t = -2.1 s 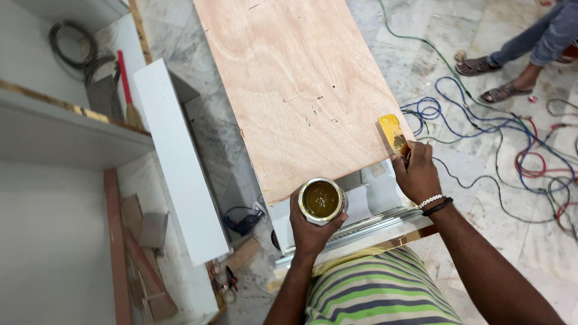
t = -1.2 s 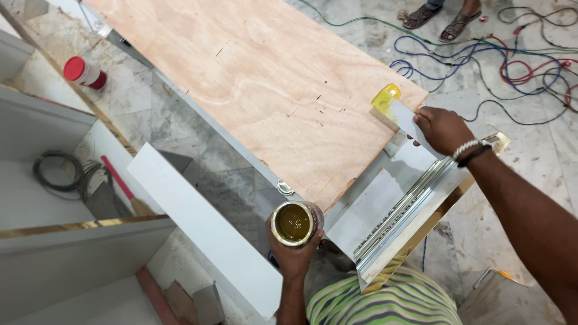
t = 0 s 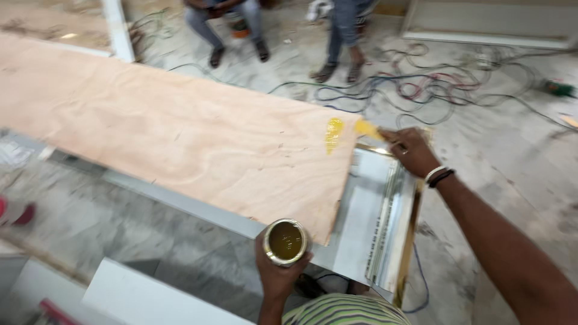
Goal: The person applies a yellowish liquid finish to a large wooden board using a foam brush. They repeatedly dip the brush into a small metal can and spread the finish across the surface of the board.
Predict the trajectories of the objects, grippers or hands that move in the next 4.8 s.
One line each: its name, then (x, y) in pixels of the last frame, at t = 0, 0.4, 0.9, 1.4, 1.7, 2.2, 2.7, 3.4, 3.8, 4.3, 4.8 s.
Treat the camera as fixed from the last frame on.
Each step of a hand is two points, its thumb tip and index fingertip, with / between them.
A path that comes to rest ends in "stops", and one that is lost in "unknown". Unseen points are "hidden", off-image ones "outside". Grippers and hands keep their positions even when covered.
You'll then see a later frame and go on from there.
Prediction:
small open metal can: (285, 242) (284, 239) (273, 217) (273, 210) (267, 188) (265, 174) stops
flat yellow-tipped spreader strip: (387, 139) (356, 115) (367, 116) (367, 103) (361, 139) (345, 160) (352, 132) (353, 127) (349, 123) (326, 192) (298, 271)
left hand: (311, 254)/(279, 230) (308, 251)/(276, 221) (293, 229)/(266, 200) (294, 221)/(266, 196) (284, 198)/(260, 173) (279, 191)/(255, 159) stops
right hand: (391, 150)/(381, 132) (367, 124)/(359, 111) (375, 126)/(366, 114) (373, 115)/(371, 102) (360, 144)/(361, 137) (352, 164)/(344, 154) (347, 130)/(347, 127) (351, 129)/(350, 127) (347, 126)/(342, 121) (323, 196)/(318, 182) (292, 271)/(296, 248)

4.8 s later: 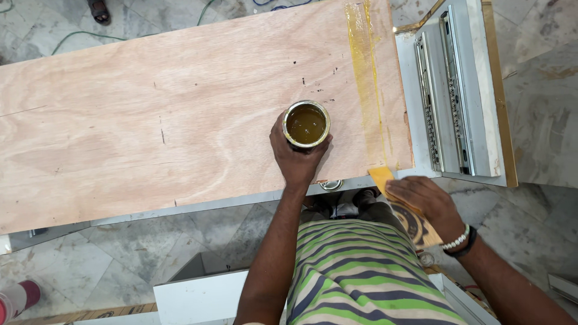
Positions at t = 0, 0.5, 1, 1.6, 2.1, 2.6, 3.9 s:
small open metal can: (306, 125) (308, 127) (308, 126) (307, 127) (309, 127) (310, 127) (300, 141)
flat yellow-tipped spreader strip: (404, 209) (414, 203) (380, 4) (416, 229) (401, 231) (366, 12) (362, 201)
left hand: (332, 139)/(287, 113) (331, 141)/(286, 115) (331, 140)/(285, 114) (331, 142)/(287, 116) (331, 142)/(288, 115) (332, 141)/(287, 114) (312, 165)/(290, 123)
right hand: (394, 211)/(389, 188) (400, 194)/(391, 180) (380, 9)/(371, 8) (409, 225)/(404, 207) (389, 219)/(387, 205) (365, 6)/(352, 0) (364, 198)/(367, 180)

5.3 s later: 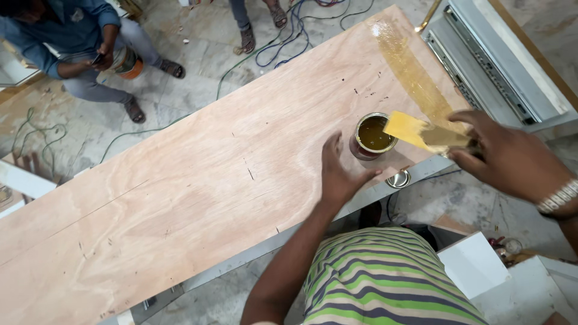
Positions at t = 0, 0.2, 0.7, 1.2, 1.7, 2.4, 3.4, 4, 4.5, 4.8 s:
small open metal can: (374, 136) (375, 135) (358, 153) (363, 168) (365, 162) (324, 183) (293, 198) (281, 208) (280, 210) (263, 215)
flat yellow-tipped spreader strip: (432, 135) (401, 131) (396, 163) (402, 201) (441, 159) (405, 207) (415, 179) (394, 173) (429, 170) (365, 188)
left hand: (381, 170)/(337, 132) (390, 159)/(361, 114) (374, 171)/(347, 134) (379, 185)/(357, 149) (383, 182)/(357, 145) (344, 200)/(318, 165) (314, 213)/(287, 178) (299, 227)/(280, 189) (296, 229)/(279, 189) (284, 234)/(264, 197)
right hand: (456, 159)/(459, 128) (413, 136)/(406, 123) (407, 185)/(405, 162) (413, 191)/(387, 216) (436, 172)/(450, 157) (420, 196)/(403, 198) (415, 200)/(420, 184) (391, 189)/(400, 175) (425, 185)/(432, 173) (367, 201)/(369, 190)

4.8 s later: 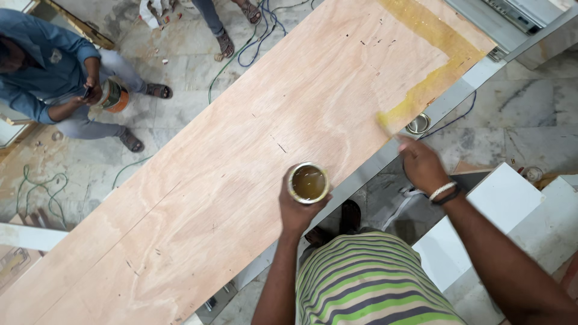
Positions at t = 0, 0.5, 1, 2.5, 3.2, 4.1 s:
small open metal can: (308, 183) (281, 196) (256, 220) (239, 238) (228, 248) (234, 244)
flat yellow-tipped spreader strip: (396, 137) (392, 163) (351, 170) (361, 171) (301, 267) (278, 248)
left hand: (333, 197)/(303, 168) (305, 205)/(273, 180) (279, 232)/(252, 202) (260, 249)/(233, 222) (242, 269)/(222, 233) (247, 268)/(224, 226)
right hand: (402, 148)/(400, 138) (392, 181)/(396, 164) (356, 187)/(358, 171) (357, 187)/(363, 170) (299, 292)/(314, 259) (278, 258)/(282, 249)

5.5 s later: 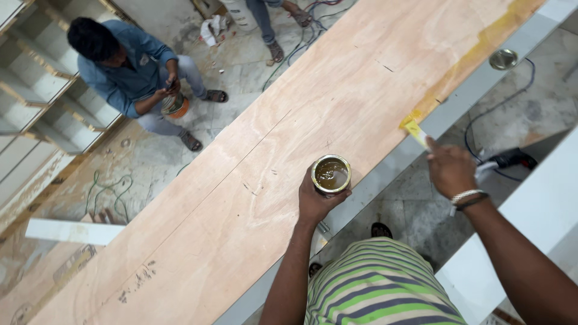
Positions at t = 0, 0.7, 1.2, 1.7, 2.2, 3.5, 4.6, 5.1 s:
small open metal can: (331, 176) (307, 196) (278, 216) (273, 224) (270, 232) (269, 230) (280, 226) (292, 218)
flat yellow-tipped spreader strip: (422, 138) (395, 151) (417, 136) (373, 171) (392, 158) (275, 217) (316, 241) (323, 231)
left hand: (351, 192)/(326, 162) (328, 215)/(305, 183) (299, 229)/(272, 204) (293, 243)/(271, 213) (287, 249)/(262, 217) (288, 251)/(261, 216) (291, 248)/(270, 211) (306, 231)/(286, 201)
right hand: (428, 157)/(426, 140) (405, 160)/(401, 149) (418, 151)/(422, 134) (373, 186)/(377, 167) (389, 171)/(396, 156) (272, 234)/(277, 229) (315, 236)/(310, 248) unknown

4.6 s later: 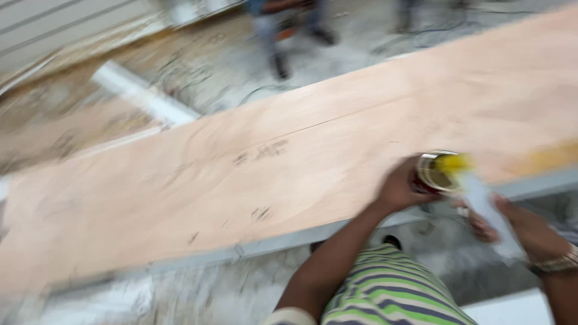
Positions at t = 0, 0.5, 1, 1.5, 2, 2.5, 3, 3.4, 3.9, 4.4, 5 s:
small open metal can: (436, 173) (428, 176) (430, 176) (435, 173) (425, 175) (423, 173) (369, 187) (374, 186) (380, 188) (334, 199) (337, 200)
flat yellow-tipped spreader strip: (481, 204) (491, 199) (501, 194) (510, 189) (526, 182) (556, 169) (490, 180) (529, 174) (461, 193) (495, 199) (467, 199)
left hand: (440, 199)/(428, 155) (443, 193)/(429, 157) (443, 192)/(431, 156) (437, 200)/(421, 158) (436, 201)/(420, 158) (434, 200)/(417, 157) (386, 211)/(374, 176) (387, 211)/(372, 172) (388, 213)/(372, 168) (347, 223)/(331, 184) (347, 224)/(334, 183)

